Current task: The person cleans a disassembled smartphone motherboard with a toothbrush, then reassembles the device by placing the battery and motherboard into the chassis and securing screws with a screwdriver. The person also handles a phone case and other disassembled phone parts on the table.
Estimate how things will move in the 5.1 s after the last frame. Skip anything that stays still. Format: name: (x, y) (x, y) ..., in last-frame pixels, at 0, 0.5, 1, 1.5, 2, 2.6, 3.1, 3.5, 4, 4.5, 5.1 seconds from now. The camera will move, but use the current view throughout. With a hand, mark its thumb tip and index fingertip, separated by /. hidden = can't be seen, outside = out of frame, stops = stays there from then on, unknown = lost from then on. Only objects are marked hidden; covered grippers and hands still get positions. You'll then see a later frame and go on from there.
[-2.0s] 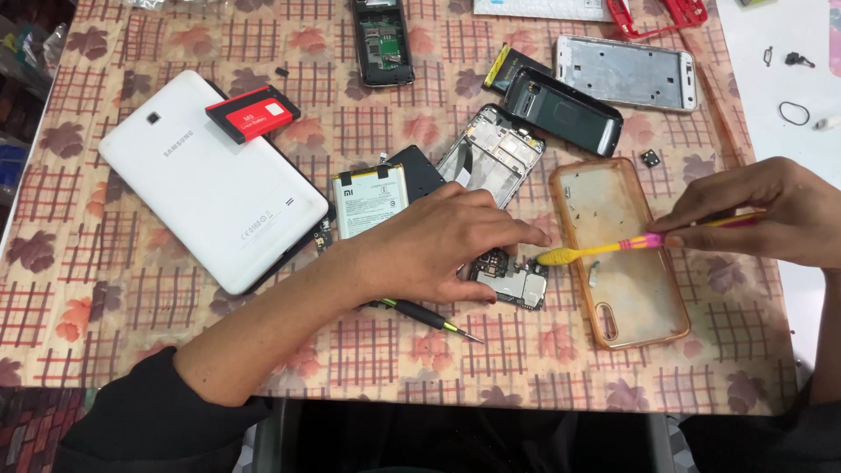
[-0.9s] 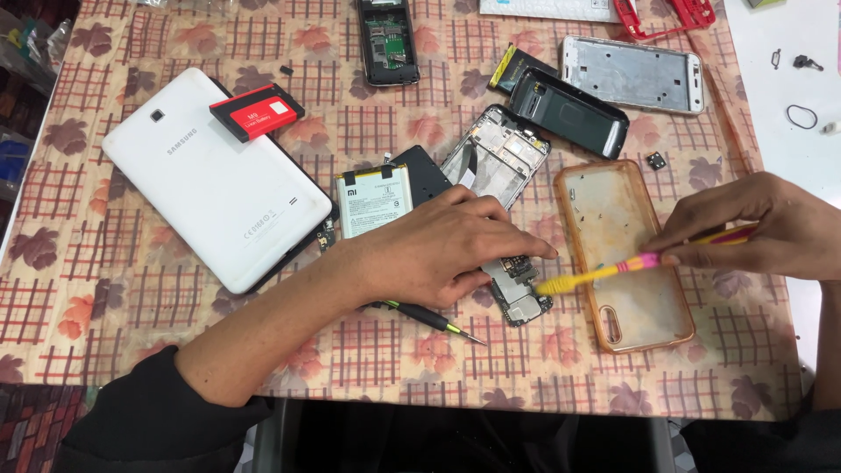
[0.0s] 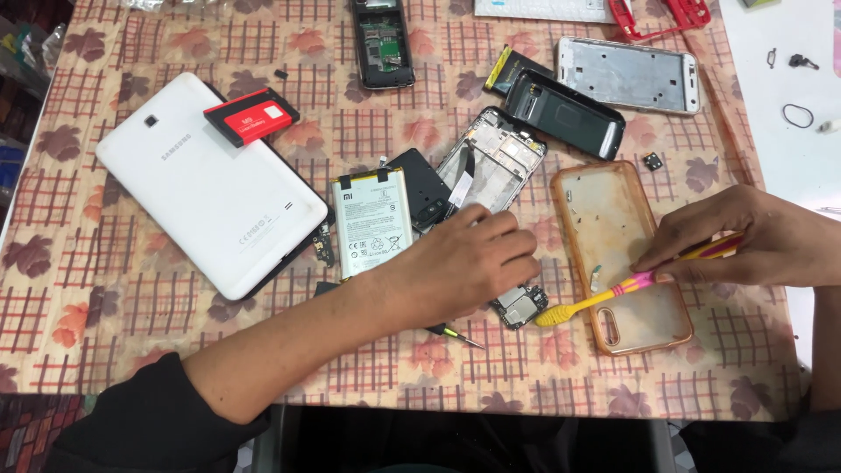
yellow and pink toothbrush: (635, 282) (635, 285) (636, 288) (595, 335) (568, 346) (565, 344) (566, 343) (565, 344) (559, 357) (555, 373) (552, 376)
smartphone motherboard: (514, 296) (516, 297) (519, 299) (515, 302) (512, 305) (510, 307) (511, 308) (510, 307) (511, 308) (508, 311) (505, 312)
left hand: (499, 276)/(521, 268) (487, 291)/(518, 267) (505, 278)/(522, 263) (496, 274)/(521, 258) (493, 279)/(521, 258) (484, 281)/(515, 258) (489, 281)/(517, 255) (484, 279)/(511, 259) (488, 308)/(511, 277) (488, 316)/(505, 290) (488, 316)/(492, 290)
right hand: (670, 277)/(645, 271) (672, 278)/(643, 273) (675, 282)/(644, 274) (593, 339)/(574, 322) (571, 341)/(544, 314) (580, 345)/(541, 313) (579, 348)/(542, 314) (577, 347)/(543, 316) (559, 348)/(543, 320) (565, 351)/(531, 318) (564, 352)/(532, 321)

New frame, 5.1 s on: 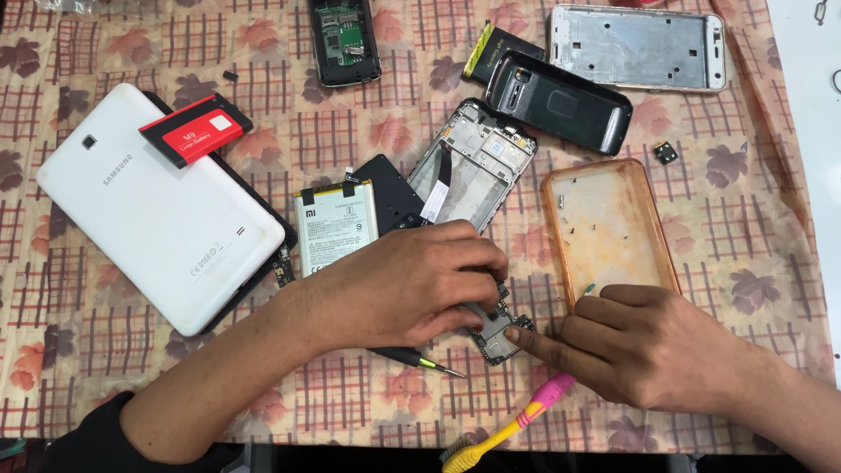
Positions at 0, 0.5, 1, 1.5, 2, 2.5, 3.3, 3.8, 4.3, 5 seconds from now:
yellow and pink toothbrush: (548, 394) (549, 392) (550, 388) (554, 390) (610, 241) (580, 255) (581, 256) (582, 258) stops
smartphone motherboard: (494, 327) (496, 326) (497, 323) (498, 327) (504, 323) (501, 326) (500, 329) (500, 331) (499, 334) (463, 358)
left hand: (474, 334)/(477, 305) (475, 336)/(486, 307) (475, 335)/(456, 318) (475, 330)/(459, 318) (483, 342)/(499, 306) (470, 319)/(470, 309) (477, 328)/(494, 299) (477, 334)/(498, 296) (481, 338)/(488, 306) (422, 342)/(455, 351)
right hand: (562, 367)/(526, 335) (560, 364)/(533, 336) (560, 364)/(537, 336) (548, 357)/(540, 339) (614, 261)/(607, 234) (597, 275)/(586, 241) (596, 276)/(589, 249) stops

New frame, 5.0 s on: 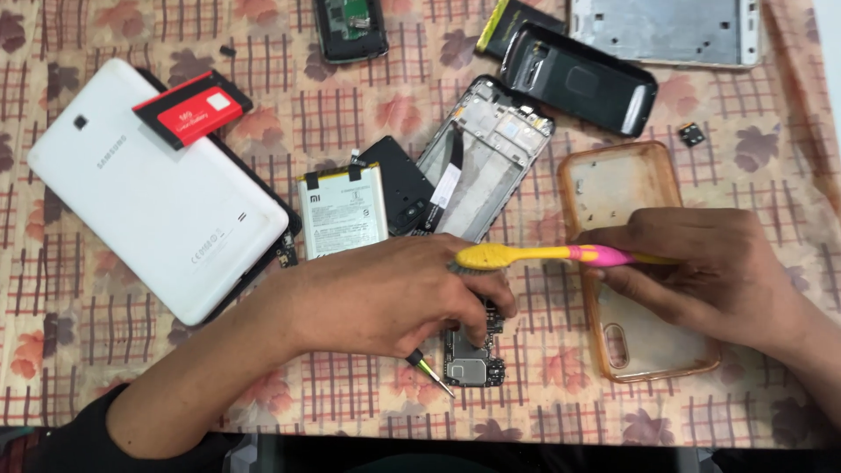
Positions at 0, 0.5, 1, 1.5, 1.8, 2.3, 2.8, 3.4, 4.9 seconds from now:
yellow and pink toothbrush: (598, 255) (618, 265) (612, 270) (591, 374) (509, 423) outside outside (607, 297) (483, 362)
smartphone motherboard: (474, 348) (478, 333) (476, 321) (465, 322) (463, 325) (471, 327) (474, 331) (488, 308) (471, 307)
green and black screwdriver: (410, 353) (410, 353) (410, 353) (410, 353) (410, 353) (321, 429) (466, 424) (581, 251) (581, 251)
left hand: (432, 331)/(466, 341) (443, 319)/(485, 306) (455, 302)/(477, 301) (459, 306)/(465, 305) (451, 306)/(469, 310) (466, 353)/(473, 314) (476, 320)/(475, 305) (475, 329)/(472, 301) (445, 305)/(481, 301)
right hand: (615, 273)/(606, 243) (625, 286)/(603, 256) (629, 294)/(604, 254) (593, 355)/(572, 302) (463, 451)/(441, 422) (406, 448)/(380, 430) (559, 469)/(549, 418) (609, 313)/(625, 289) (519, 335)/(501, 322)

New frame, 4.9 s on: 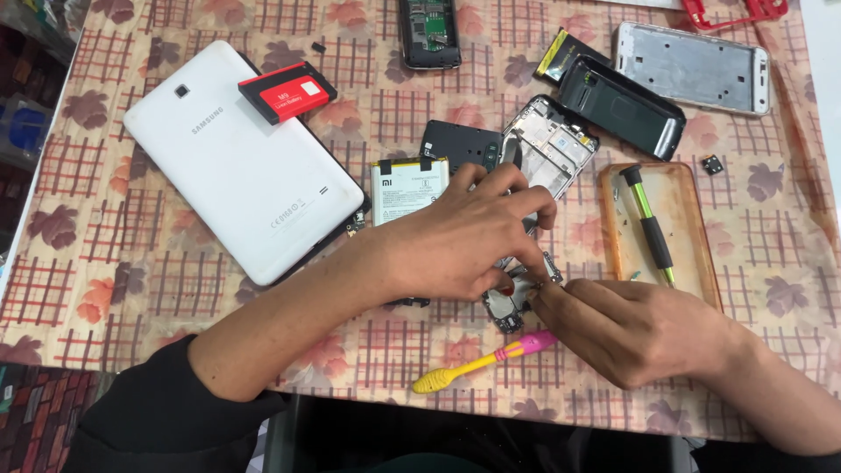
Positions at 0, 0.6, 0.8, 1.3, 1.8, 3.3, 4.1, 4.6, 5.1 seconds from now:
yellow and pink toothbrush: (528, 344) (538, 297) (580, 279) (624, 209) (639, 256) (643, 279) (647, 275) (650, 265) (666, 272)
left hand: (496, 284)/(534, 283) (516, 273)/(536, 248) (513, 287)/(516, 265) (535, 286)/(524, 280) (528, 300)/(541, 282) (515, 296)/(520, 284) (518, 294)/(522, 280) (516, 292)/(523, 277) (515, 287)/(518, 276)
right hand: (566, 320)/(550, 306) (556, 308)/(545, 275) (587, 304)/(577, 286) (626, 244)/(612, 222) (680, 276)/(647, 249) (686, 287)/(653, 276) (688, 280)/(662, 264) (697, 276)/(668, 265) (710, 278)/(685, 264)

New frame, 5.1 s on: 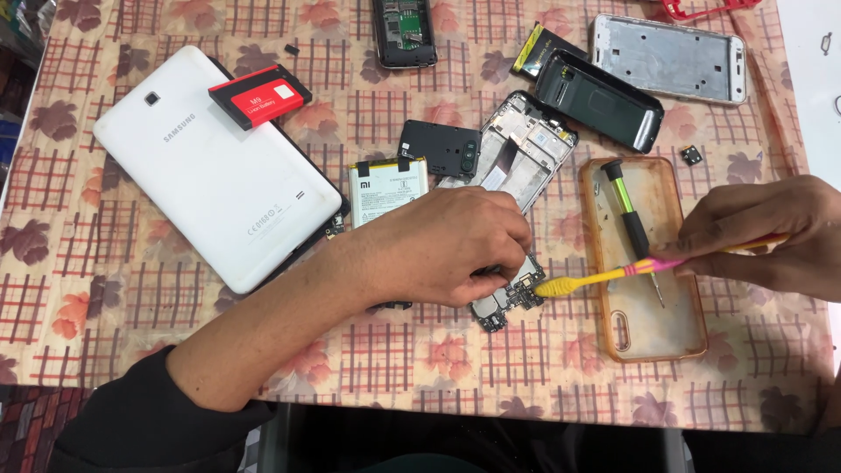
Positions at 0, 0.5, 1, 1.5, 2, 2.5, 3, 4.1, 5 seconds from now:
yellow and pink toothbrush: (648, 265) (655, 252) (642, 265) (640, 240) (642, 228) (639, 225) (637, 235) (643, 269) (633, 267)
left hand: (498, 285)/(501, 274) (500, 296)/(497, 281) (499, 298)/(501, 283) (499, 282)/(496, 265) (492, 295)/(502, 285) (502, 317)/(496, 297) (496, 329)/(502, 323) (494, 310)/(485, 287) (502, 330)/(511, 271)
right hand: (690, 271)/(666, 257) (696, 253)/(668, 243) (683, 271)/(664, 259) (676, 255)/(647, 235) (670, 245)/(645, 223) (667, 240)/(641, 214) (669, 250)/(641, 226) (675, 267)/(653, 256) (678, 270)/(659, 272)

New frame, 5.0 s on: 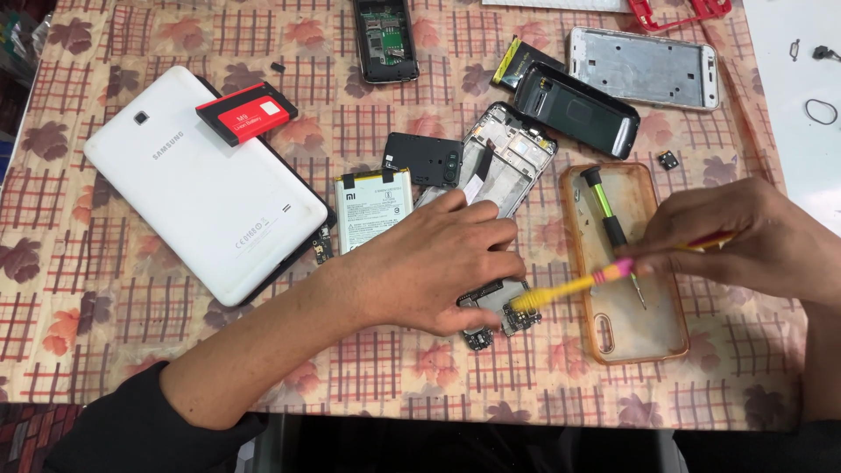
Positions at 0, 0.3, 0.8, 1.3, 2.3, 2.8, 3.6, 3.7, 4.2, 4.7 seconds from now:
yellow and pink toothbrush: (616, 271) (624, 282) (631, 276) (630, 288) (631, 256) (633, 266) (625, 134) (629, 138) (638, 129) (647, 121)
smartphone motherboard: (498, 307) (499, 305) (496, 306) (502, 312) (507, 309) (498, 305) (489, 290) stops
left hand: (489, 337)/(497, 278) (484, 358)/(497, 278) (472, 349)/(502, 286) (467, 323)/(475, 287) (488, 332)/(485, 280) (488, 280)/(537, 232) (400, 111)/(388, 107) (394, 118)/(378, 111) (358, 125)/(359, 117) (374, 146)/(364, 144)
right hand: (659, 273)/(641, 275) (661, 273)/(642, 269) (663, 267)/(650, 259) (666, 285)/(642, 282) (674, 263)/(648, 258) (681, 262)/(649, 254) (630, 154)/(634, 129) (629, 160)/(635, 140) (639, 154)/(645, 140) (654, 147)/(659, 129)

